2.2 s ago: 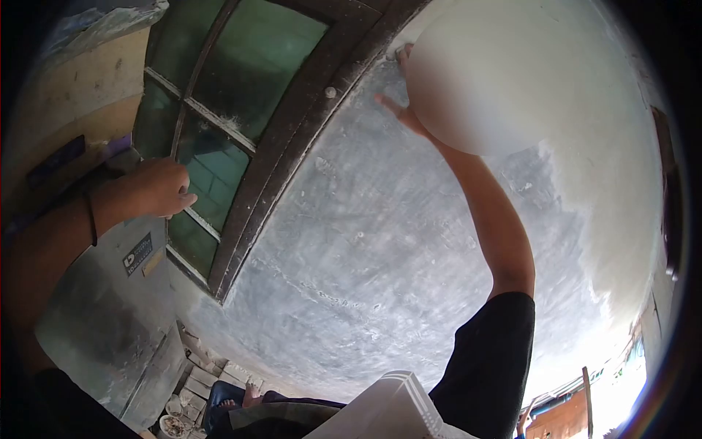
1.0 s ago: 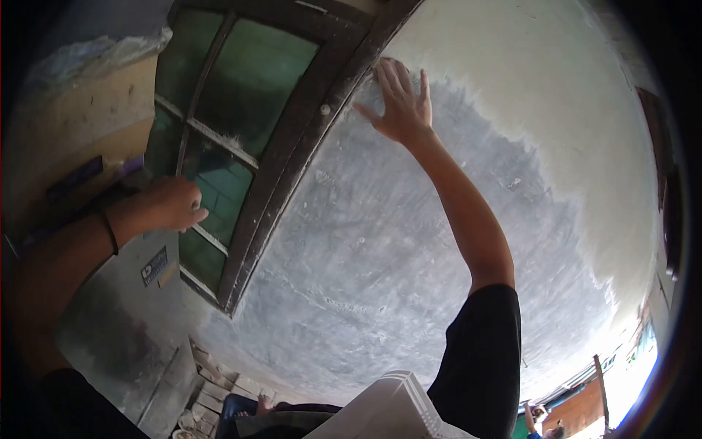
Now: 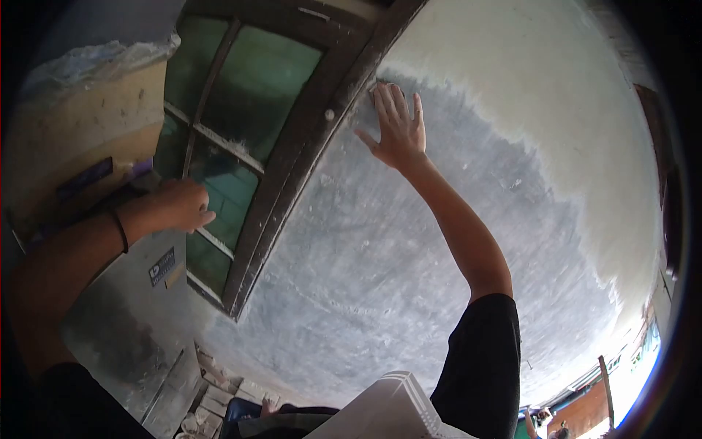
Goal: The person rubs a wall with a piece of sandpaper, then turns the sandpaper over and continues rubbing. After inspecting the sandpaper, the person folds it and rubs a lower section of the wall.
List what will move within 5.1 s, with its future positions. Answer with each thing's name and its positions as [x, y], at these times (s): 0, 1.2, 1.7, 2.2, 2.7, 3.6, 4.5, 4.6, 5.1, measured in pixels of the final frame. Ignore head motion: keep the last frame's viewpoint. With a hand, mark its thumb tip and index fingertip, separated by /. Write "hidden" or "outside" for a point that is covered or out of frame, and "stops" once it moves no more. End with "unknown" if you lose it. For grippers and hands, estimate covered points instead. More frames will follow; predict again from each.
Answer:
brown sandpaper piece: [382, 89] [384, 60] [393, 58] [384, 61] [384, 61] [383, 88] [393, 129] [403, 151] [442, 152]
right hand: [358, 130]/[377, 88] [355, 99]/[379, 58] [362, 98]/[387, 56] [357, 102]/[380, 58] [357, 105]/[380, 62] [356, 128]/[375, 86] [375, 171]/[392, 128] [392, 186]/[410, 144] [418, 193]/[435, 155]

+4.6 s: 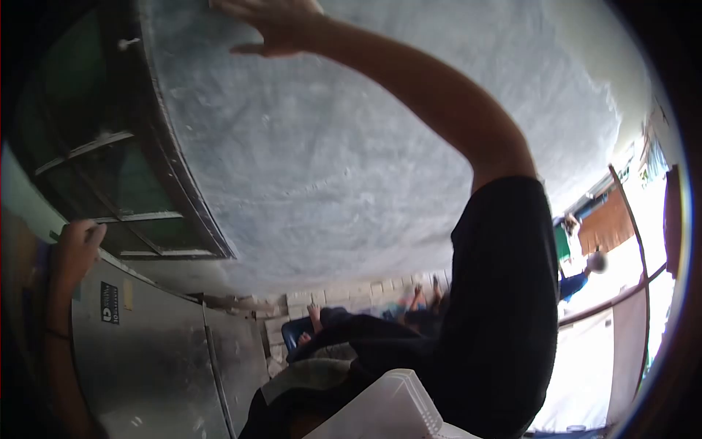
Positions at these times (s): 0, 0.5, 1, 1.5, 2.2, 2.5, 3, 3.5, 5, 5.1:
brown sandpaper piece: [217, 3] outside outside outside outside outside outside outside hidden hidden
right hand: [235, 46]/outside [275, 31]/outside [288, 30]/outside [370, 1]/outside outside outside outside outside unknown

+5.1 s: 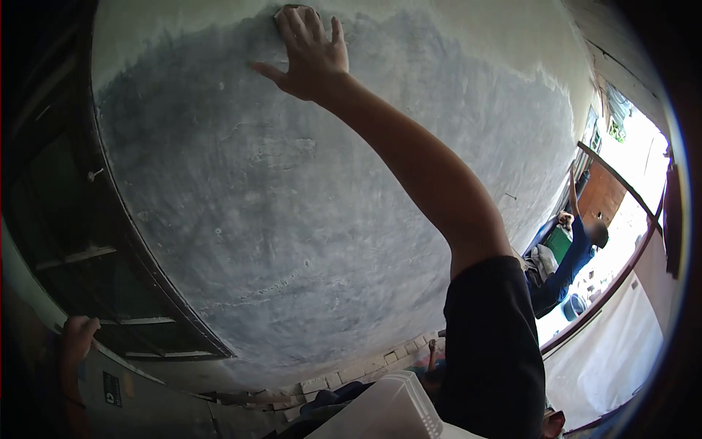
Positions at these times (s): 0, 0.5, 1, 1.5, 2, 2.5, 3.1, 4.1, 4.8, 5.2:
brown sandpaper piece: hidden [286, 4] [282, 15] [281, 11] [278, 22] [276, 8] [270, 3] [261, 13] [251, 12] [251, 13]

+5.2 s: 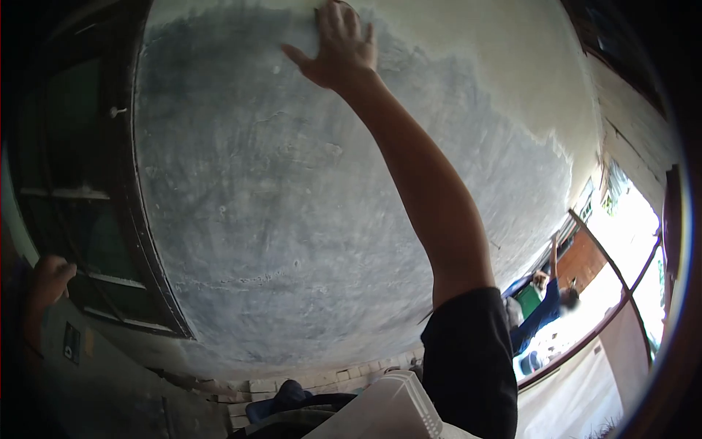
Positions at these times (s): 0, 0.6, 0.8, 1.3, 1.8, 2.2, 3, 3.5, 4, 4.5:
brown sandpaper piece: [332, 13] [334, 16] [329, 19] [329, 13] [325, 17] [320, 17] [310, 16] [311, 19] [311, 21] [317, 109]

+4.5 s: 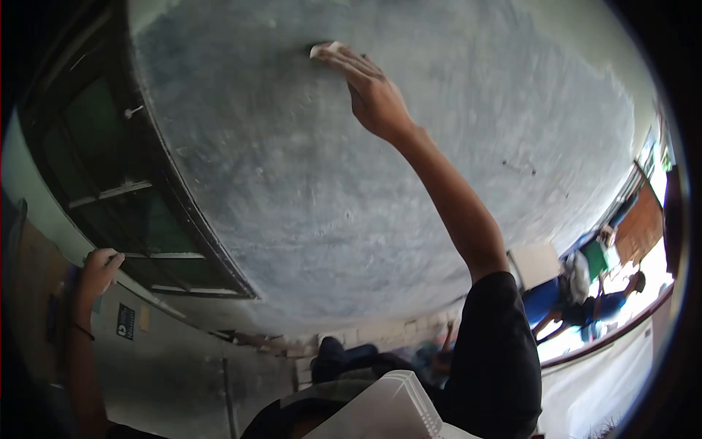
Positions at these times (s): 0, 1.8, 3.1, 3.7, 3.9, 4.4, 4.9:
brown sandpaper piece: [324, 50] hidden [328, 335] [317, 342] [318, 341] [310, 335] [343, 329]
left hand: [122, 255]/[120, 266] [116, 241]/[110, 237] [319, 331]/[318, 327] [307, 339]/[308, 331] [308, 344]/[303, 336] [312, 337]/[317, 334] [342, 335]/[343, 332]
right hand: [356, 79]/[321, 54] [392, 355]/[391, 352] [340, 329]/[329, 327] [329, 332]/[319, 331] [323, 337]/[314, 335] [325, 337]/[319, 328] [357, 330]/[350, 325]

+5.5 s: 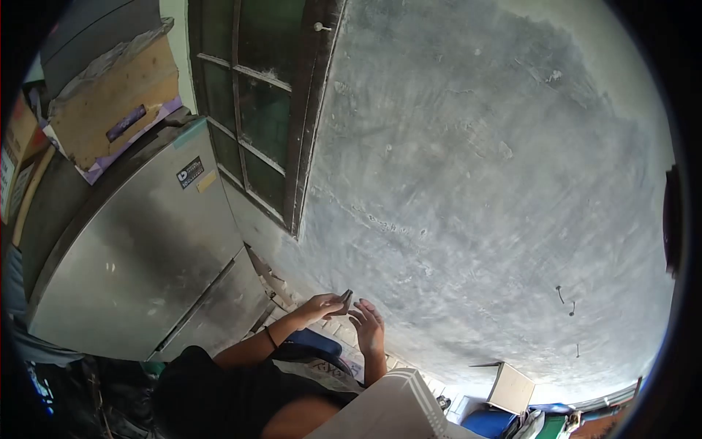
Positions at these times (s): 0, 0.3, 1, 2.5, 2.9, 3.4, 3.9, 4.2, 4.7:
brown sandpaper piece: [343, 303] [318, 300] [307, 299] [313, 295] [312, 296] [311, 291] [317, 299] [317, 305] [320, 305]
left hand: [341, 305]/[344, 303] [319, 300]/[322, 301] [307, 298]/[310, 294] [310, 297]/[306, 290] [309, 298]/[305, 292] [307, 295]/[305, 290] [314, 300]/[310, 295] [312, 302]/[311, 298] [320, 311]/[314, 300]
right hand: [366, 310]/[361, 301] [377, 304]/[362, 294] [332, 313]/[339, 296] [325, 324]/[319, 314] [330, 326]/[333, 313] [339, 318]/[342, 305] [326, 320]/[331, 314] [322, 319]/[327, 317] [317, 319]/[320, 318]

